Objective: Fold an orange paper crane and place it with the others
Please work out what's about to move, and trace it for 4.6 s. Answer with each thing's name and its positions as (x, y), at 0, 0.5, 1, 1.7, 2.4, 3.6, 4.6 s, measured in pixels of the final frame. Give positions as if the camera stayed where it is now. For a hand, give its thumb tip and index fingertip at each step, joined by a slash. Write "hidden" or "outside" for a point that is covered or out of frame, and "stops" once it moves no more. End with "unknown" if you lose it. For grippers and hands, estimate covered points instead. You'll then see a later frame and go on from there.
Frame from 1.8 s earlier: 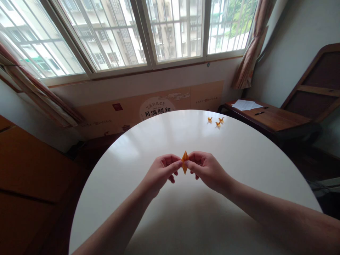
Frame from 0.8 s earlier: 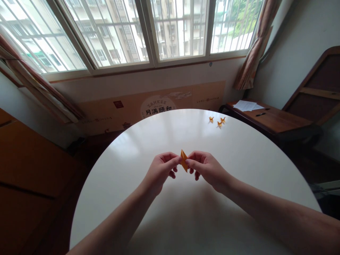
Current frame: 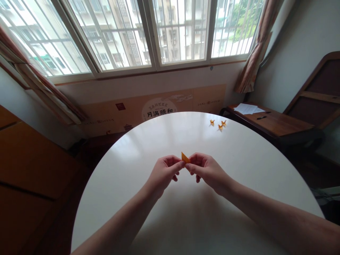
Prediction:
left hand: (189, 162)/(185, 167) (184, 157)/(186, 166) (189, 163)/(187, 167) (188, 162)/(186, 166) (187, 161)/(186, 164) (189, 164)/(186, 166) (190, 162)/(188, 165)
right hand: (185, 165)/(186, 166) (189, 164)/(190, 165) (193, 164)/(191, 161) (185, 165)/(184, 164) (186, 161)/(185, 164) stops

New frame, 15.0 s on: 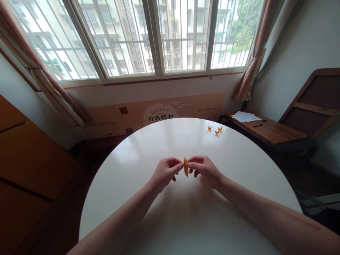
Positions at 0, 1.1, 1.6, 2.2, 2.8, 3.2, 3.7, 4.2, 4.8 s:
partly folded orange paper crane: (186, 167) (185, 165) (183, 163) (182, 160) (186, 160) (186, 160) (186, 162) (186, 163) (182, 162)

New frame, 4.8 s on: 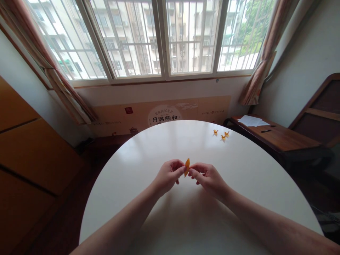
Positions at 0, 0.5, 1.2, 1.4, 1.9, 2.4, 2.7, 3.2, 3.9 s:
partly folded orange paper crane: (187, 167) (188, 168) (188, 170) (189, 171) (189, 172) (191, 173) (190, 172) (191, 170) (187, 165)
left hand: (189, 168)/(187, 172) (191, 169)/(187, 173) (192, 171)/(187, 174) (193, 172)/(188, 176) (194, 175)/(189, 177) (194, 175)/(189, 178) (194, 174)/(190, 177) (193, 172)/(192, 176) (190, 165)/(188, 170)
right hand: (189, 170)/(186, 172) (189, 168)/(187, 170) (189, 169)/(187, 172) (190, 167)/(188, 173) (191, 166)/(189, 175) (191, 167)/(190, 175) (193, 171)/(188, 167) (193, 174)/(189, 161) (193, 168)/(194, 168)

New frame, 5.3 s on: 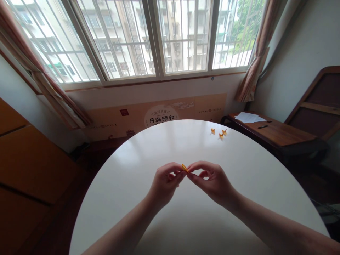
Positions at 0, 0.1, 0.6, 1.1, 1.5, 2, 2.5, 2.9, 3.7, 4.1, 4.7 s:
left hand: (188, 172)/(187, 174) (187, 172)/(187, 174) (187, 172)/(187, 174) (187, 171)/(186, 175) (189, 174)/(189, 173) (188, 173)/(188, 176) (189, 173)/(187, 167) (187, 173)/(186, 169) stops

